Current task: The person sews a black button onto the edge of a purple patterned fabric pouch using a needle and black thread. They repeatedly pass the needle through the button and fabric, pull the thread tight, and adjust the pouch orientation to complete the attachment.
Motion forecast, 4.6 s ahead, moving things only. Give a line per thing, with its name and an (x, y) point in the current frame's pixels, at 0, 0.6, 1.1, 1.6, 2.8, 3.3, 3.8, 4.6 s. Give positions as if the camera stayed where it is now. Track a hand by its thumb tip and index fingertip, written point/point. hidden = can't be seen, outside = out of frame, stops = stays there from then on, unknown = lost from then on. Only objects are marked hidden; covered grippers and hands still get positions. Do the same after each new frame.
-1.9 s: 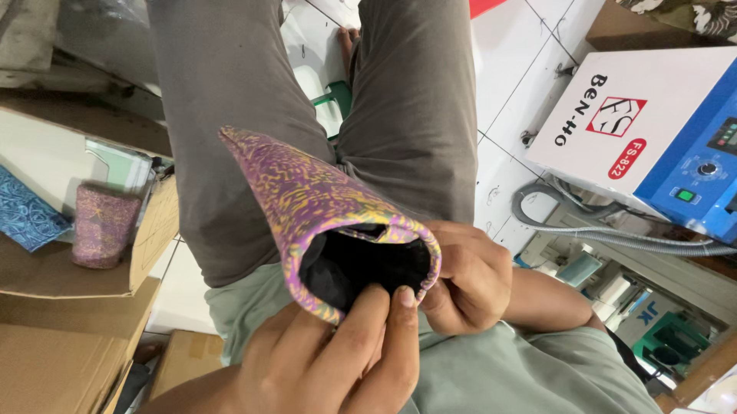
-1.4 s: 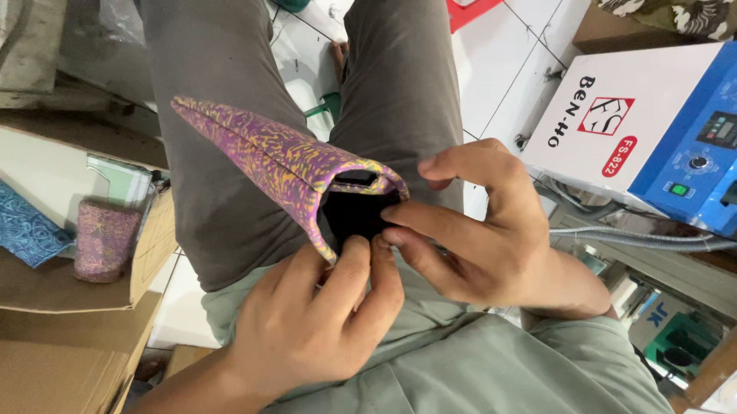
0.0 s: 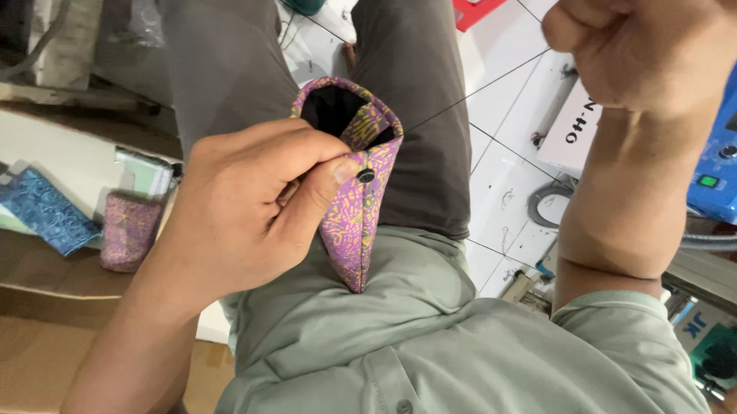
purple patterned fabric pouch with black button: (351, 184) (377, 166) (361, 161) (348, 175) (354, 189) (352, 187) (358, 171) (360, 167)
left hand: (346, 163)/(340, 157) (401, 208)/(375, 124) (362, 202)/(358, 113) (354, 211)/(348, 140) (391, 228)/(334, 157) (392, 221)/(339, 153) (387, 202)/(336, 164) (385, 200)/(336, 158)
right hand: outside/(642, 26) (489, 57)/(487, 37) (417, 118)/(420, 107) (407, 168)/(397, 154) (396, 173)/(393, 166) (397, 177)/(394, 168) (409, 165)/(403, 159) (400, 167)/(400, 161)

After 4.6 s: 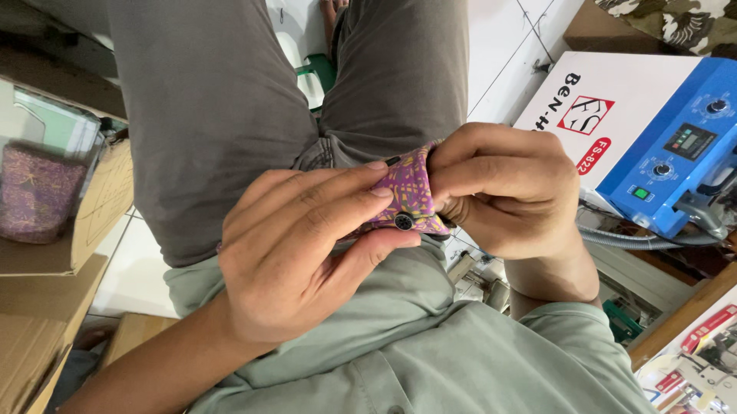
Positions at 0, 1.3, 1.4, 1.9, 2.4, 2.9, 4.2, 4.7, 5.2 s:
purple patterned fabric pouch with black button: (397, 198) (385, 188) (390, 187) (379, 196) (319, 207) (323, 202) (337, 173) (345, 163) (357, 156)
sewing needle with black thread: hidden hidden hidden hidden (580, 194) (725, 151) (368, 192) (390, 197) (405, 214)
left hand: (416, 236)/(377, 189) (399, 210)/(372, 163) (401, 211)/(376, 166) (399, 210)/(398, 128) (352, 177)/(303, 110) (355, 197)/(300, 158) (338, 188)/(319, 179) (365, 201)/(340, 182) (387, 226)/(377, 211)
right hand: (424, 189)/(429, 185) (444, 166)/(461, 142) (440, 181)/(451, 158) (405, 211)/(427, 187) (627, 200)/(604, 172) (710, 170)/outside (383, 209)/(391, 206) (399, 218)/(417, 227) (414, 225)/(432, 230)

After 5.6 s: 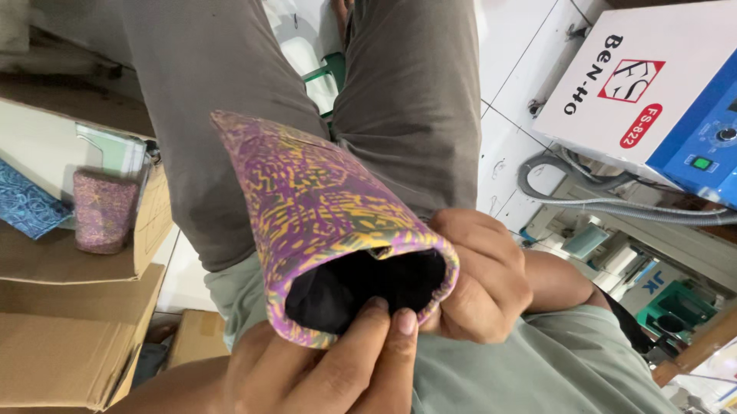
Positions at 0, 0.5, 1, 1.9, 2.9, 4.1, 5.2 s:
purple patterned fabric pouch with black button: (334, 230) (328, 188) (272, 171) (284, 245) (287, 179) (295, 248) (280, 249)
sewing needle with black thread: hidden hidden hidden (587, 9) hidden (408, 191) (321, 239)
left hand: (396, 305)/(398, 309) (377, 285)/(388, 271) (371, 279)/(362, 273) (278, 240)/(259, 223) (335, 231)/(255, 138) (292, 284)/(292, 221) (283, 287)/(262, 213)
right hand: (401, 302)/(426, 251) (410, 236)/(425, 223) (386, 215)/(369, 195) (642, 20)/(589, 49) (457, 52)/(445, 52) (424, 169)/(426, 165) (341, 239)/(345, 222)

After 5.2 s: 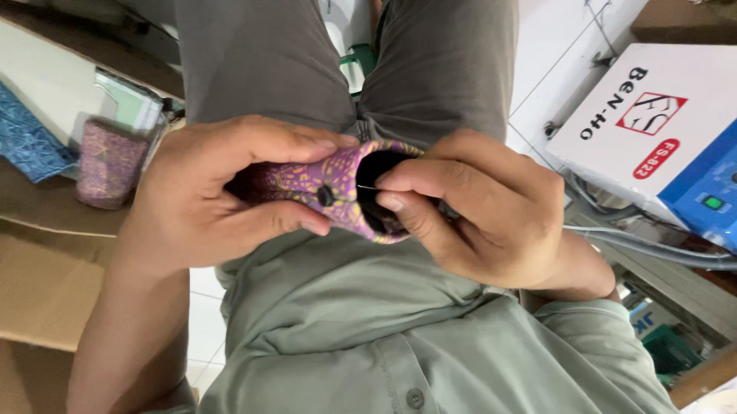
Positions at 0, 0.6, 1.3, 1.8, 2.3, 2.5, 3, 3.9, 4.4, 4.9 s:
purple patterned fabric pouch with black button: (328, 190) (308, 196) (306, 165) (412, 178) (471, 141) (488, 147) (473, 163) (479, 150) (503, 137) (509, 133)
sewing needle with black thread: (367, 187) (334, 189) (323, 152) (429, 147) (501, 143) (513, 146) (547, 155) hidden hidden hidden
left hand: (323, 231)/(320, 149) (263, 210)/(277, 135) (279, 180)/(293, 109) (417, 202)/(417, 145) (459, 160)/(470, 94) (474, 155)/(490, 98) (454, 146)/(470, 104) (465, 156)/(485, 108) (502, 161)/(512, 106) (503, 157)/(517, 103)
right hand: (386, 192)/(397, 171) (355, 198)/(371, 171) (342, 164)/(357, 138) (434, 176)/(454, 158) (509, 145)/(520, 138) (590, 161)/(598, 156) (558, 175)/(583, 154) (521, 156)/(543, 134) (502, 165)/(518, 153) (503, 155)/(516, 150)

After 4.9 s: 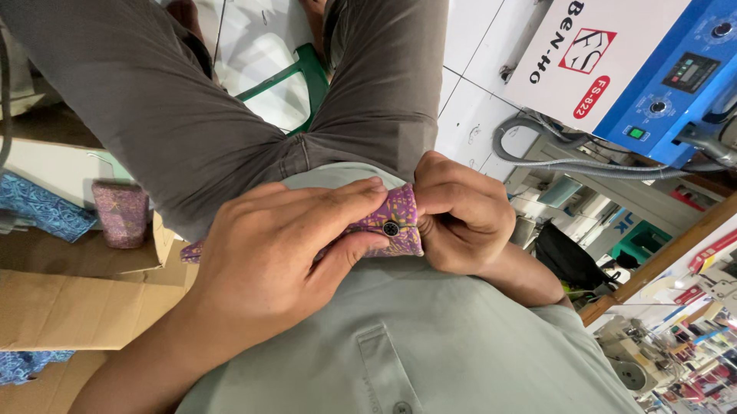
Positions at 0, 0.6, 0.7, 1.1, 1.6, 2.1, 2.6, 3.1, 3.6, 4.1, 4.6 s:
purple patterned fabric pouch with black button: (374, 225) (373, 222) (375, 220) (368, 237) (369, 235) (326, 246) (292, 230) (325, 251) (386, 228) (385, 225) (385, 218)
sewing needle with black thread: hidden hidden hidden hidden hidden (393, 245) (360, 277) (324, 221) hidden hidden hidden
left hand: (376, 246)/(373, 196) (383, 238)/(372, 187) (381, 239)/(371, 189) (377, 263)/(366, 220) (376, 250)/(361, 216) (283, 228)/(275, 186) (213, 201)/(212, 161) (265, 222)/(270, 187) (374, 231)/(365, 203) (402, 234)/(377, 202) (400, 229)/(366, 202)
right hand: (399, 210)/(409, 206) (396, 204)/(407, 197) (399, 202)/(408, 196) (419, 207)/(412, 210) (404, 207)/(409, 208) (408, 250)/(411, 236) (386, 263)/(386, 251) (358, 235)/(369, 208) (412, 207)/(419, 195) (434, 201)/(426, 200) (418, 215)/(449, 201)

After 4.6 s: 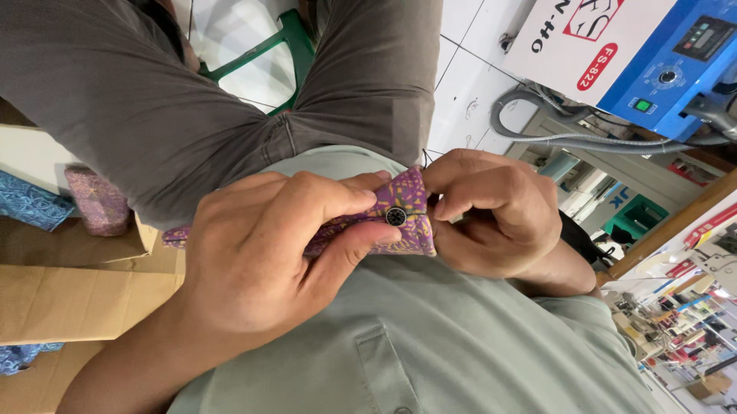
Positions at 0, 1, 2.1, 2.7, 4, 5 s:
purple patterned fabric pouch with black button: (378, 221) (372, 220) (344, 206) (312, 163) (325, 234) (331, 224)
sewing needle with black thread: hidden hidden hidden (400, 156) (337, 229) hidden
left hand: (395, 232)/(356, 204) (400, 233)/(357, 198) (338, 195)/(304, 159) (254, 135)/(236, 116) (306, 257)/(266, 208) (351, 239)/(299, 217)
right hand: (416, 212)/(451, 199) (417, 197)/(494, 199) (606, 161)/(584, 155) (441, 183)/(434, 155) (355, 228)/(363, 207) (383, 201)/(385, 197)

